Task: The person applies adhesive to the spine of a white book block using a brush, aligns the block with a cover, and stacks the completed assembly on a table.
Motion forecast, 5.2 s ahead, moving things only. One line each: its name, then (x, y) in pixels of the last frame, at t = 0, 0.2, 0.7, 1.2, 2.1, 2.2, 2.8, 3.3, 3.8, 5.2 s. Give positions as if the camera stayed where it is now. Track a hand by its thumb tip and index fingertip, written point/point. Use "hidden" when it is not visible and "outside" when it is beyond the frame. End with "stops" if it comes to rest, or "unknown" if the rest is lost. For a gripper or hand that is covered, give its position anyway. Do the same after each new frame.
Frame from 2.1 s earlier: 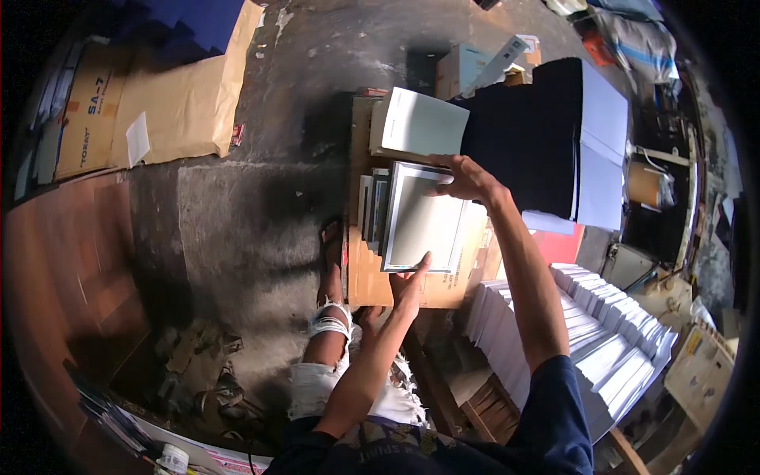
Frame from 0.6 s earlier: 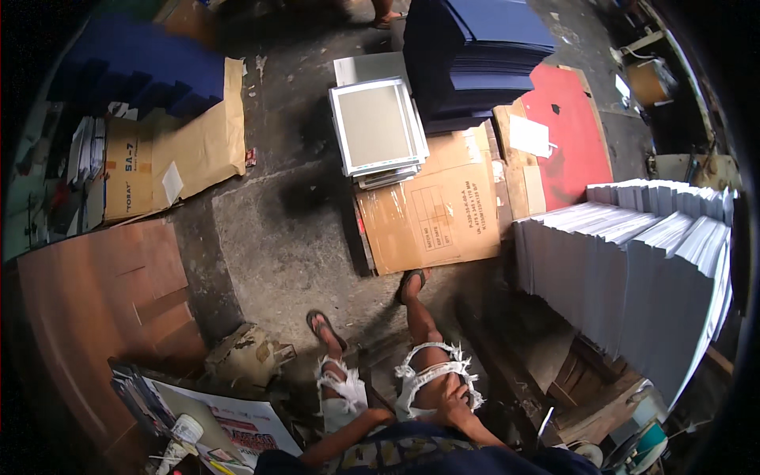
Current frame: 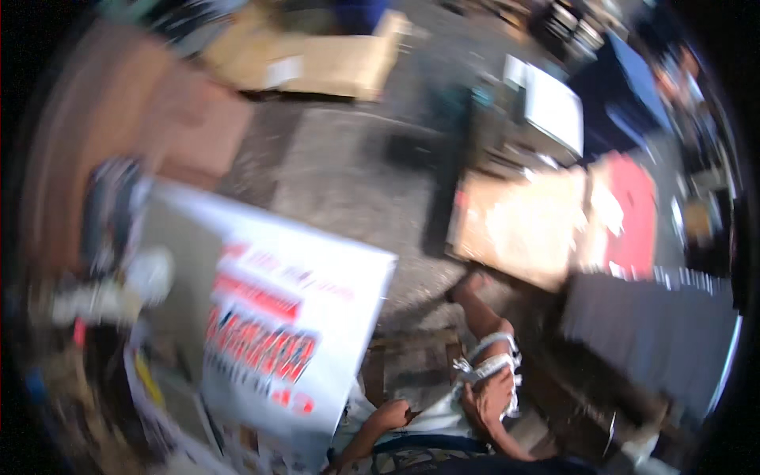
board with red-and-white print and grey back: (178, 410) (178, 410) (183, 410) (157, 426) (320, 365) stops
left hand: (406, 420)/(402, 416) (424, 402)/(421, 397) (221, 408)/(180, 403) (187, 458)/(184, 453) (399, 465)/(381, 449) (390, 462)/(375, 448) (397, 443)/(386, 434) (395, 455)/(384, 436) (397, 459)/(385, 440) outside
right hand: (467, 386)/(511, 367) (474, 357)/(515, 349) (448, 351)/(457, 329) (349, 459)/(337, 445) (318, 255)/(346, 233) (93, 350)/(103, 321) unknown

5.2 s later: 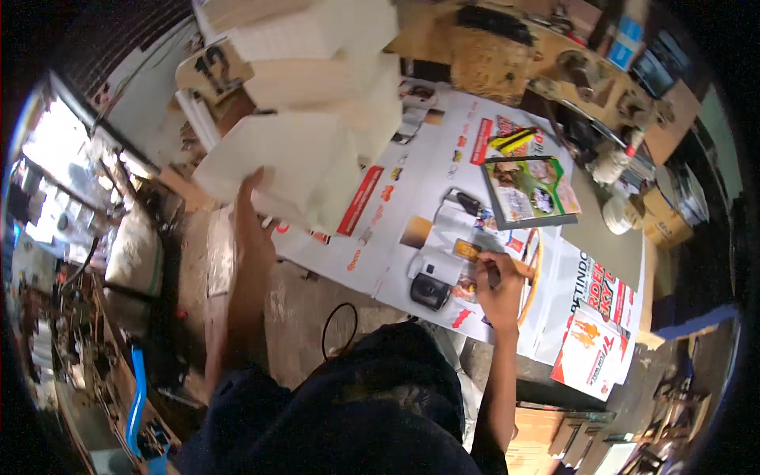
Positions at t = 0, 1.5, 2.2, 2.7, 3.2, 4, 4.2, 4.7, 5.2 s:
stack of sewn white book blocks: (275, 166) (490, 288) (504, 262) (497, 277) (486, 284) (484, 273) (485, 264) (487, 260) (501, 231)
left hand: (258, 172)/(259, 176) (464, 287)/(493, 235) (463, 290)/(483, 228) (452, 298)/(445, 226) (441, 295)/(432, 232) (428, 300)/(424, 232) (467, 304)/(473, 175) (482, 289)/(512, 227) (464, 233)/(462, 198)
right hand: (487, 270)/(485, 258) (497, 351)/(513, 313) (550, 247)/(557, 221) (525, 336)/(582, 272) (520, 316)/(583, 280) (516, 314)/(585, 276) (513, 311)/(557, 270) (489, 315)/(527, 278) (515, 302)/(559, 275)

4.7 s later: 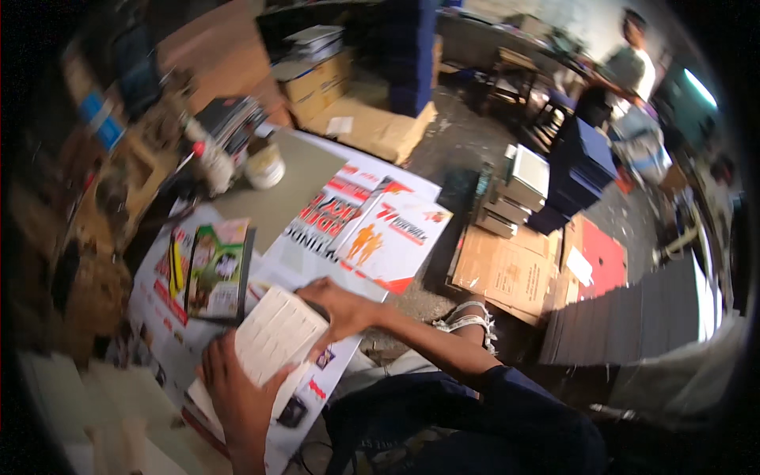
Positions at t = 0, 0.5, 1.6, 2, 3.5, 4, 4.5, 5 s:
stack of sewn white book blocks: (268, 347) (238, 334) (274, 331) (276, 323) (311, 342) (301, 334) (288, 339) (286, 342)
left hand: (288, 372)/(230, 335) (233, 378)/(207, 361) (286, 377)/(198, 329) (290, 361)/(220, 332) (291, 376)/(252, 358) (302, 375)/(251, 355) (290, 380)/(247, 359) (302, 385)/(242, 363)
right hand: (319, 361)/(292, 310) (290, 369)/(279, 302) (321, 349)/(322, 278) (311, 362)/(304, 283) (341, 354)/(329, 324) (354, 365)/(282, 256) (335, 361)/(317, 335) (324, 272)/(295, 247)

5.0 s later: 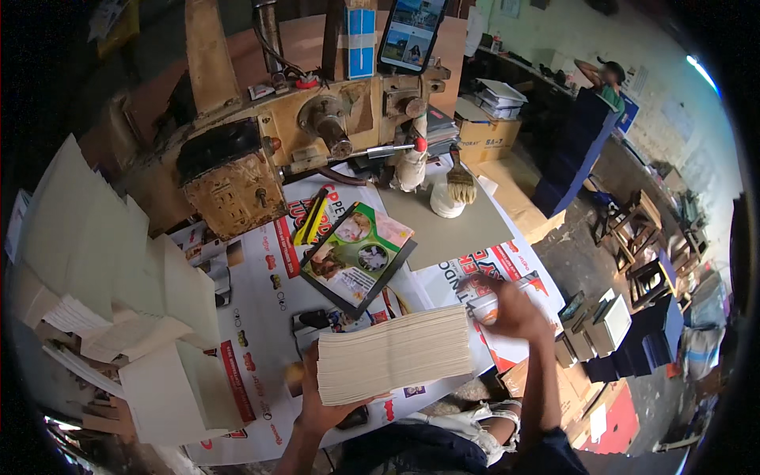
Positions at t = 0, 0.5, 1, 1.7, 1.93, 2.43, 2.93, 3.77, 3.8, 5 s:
stack of sewn white book blocks: (395, 354) (408, 356) (414, 358) (419, 360) (420, 361) (417, 360) (417, 358) (394, 354) (391, 354) (418, 360)
right hand: (477, 322)/(468, 287) (419, 93)/(430, 69) (461, 92)/(460, 64) (450, 97)/(447, 63) (448, 94)/(446, 63) (441, 94)/(440, 67) (426, 126)/(422, 103) outside outside (437, 396)/(442, 368)

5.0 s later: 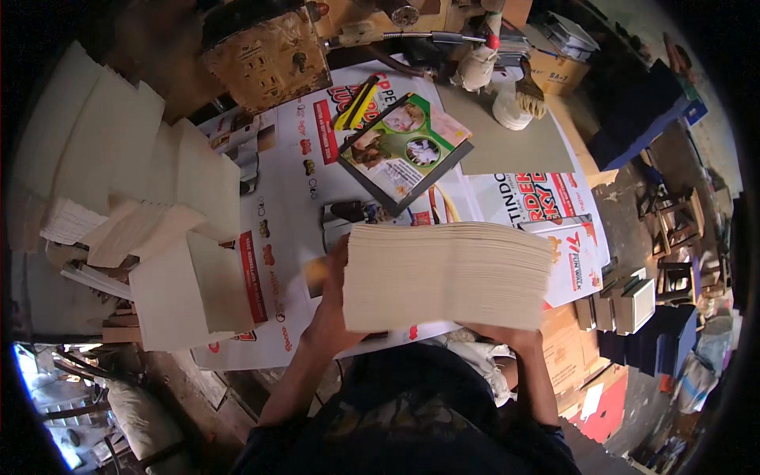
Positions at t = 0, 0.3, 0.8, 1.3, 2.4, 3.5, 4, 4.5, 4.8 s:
stack of sewn white book blocks: (446, 277) (431, 272) (423, 265) (394, 275) (397, 253) (404, 277) (418, 281) (419, 295) (418, 296)
left hand: (393, 311)/(367, 253) (430, 345)/(369, 187) (396, 310)/(397, 235) (363, 314)/(358, 295) (380, 309)/(364, 273) (380, 311)/(367, 275) (349, 294)/(349, 270) (366, 300)/(347, 267) (364, 301)/(347, 268)
right hand: (458, 322)/(469, 290) (452, 316)/(464, 277) (444, 313)/(468, 254) (462, 307)/(494, 241) (448, 303)/(481, 250) (458, 320)/(470, 249) unknown

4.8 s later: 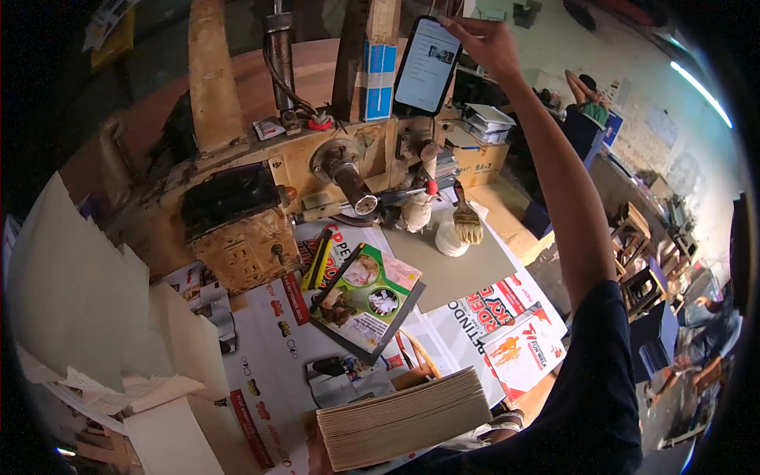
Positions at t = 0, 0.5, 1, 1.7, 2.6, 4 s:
stack of sewn white book blocks: (404, 418) (403, 419) (404, 418) (382, 416) (408, 400) (419, 422)
left hand: (356, 433)/(333, 408) (358, 433)/(335, 409) (358, 437)/(336, 413) (376, 439)/(354, 408) (398, 445)/(349, 400) (420, 452)/(359, 415)
right hand: (446, 26)/(450, 20) (443, 37)/(451, 21) (466, 35)/(470, 21) (421, 427)/(396, 377) (418, 440)/(416, 403) (446, 441)/(470, 373)

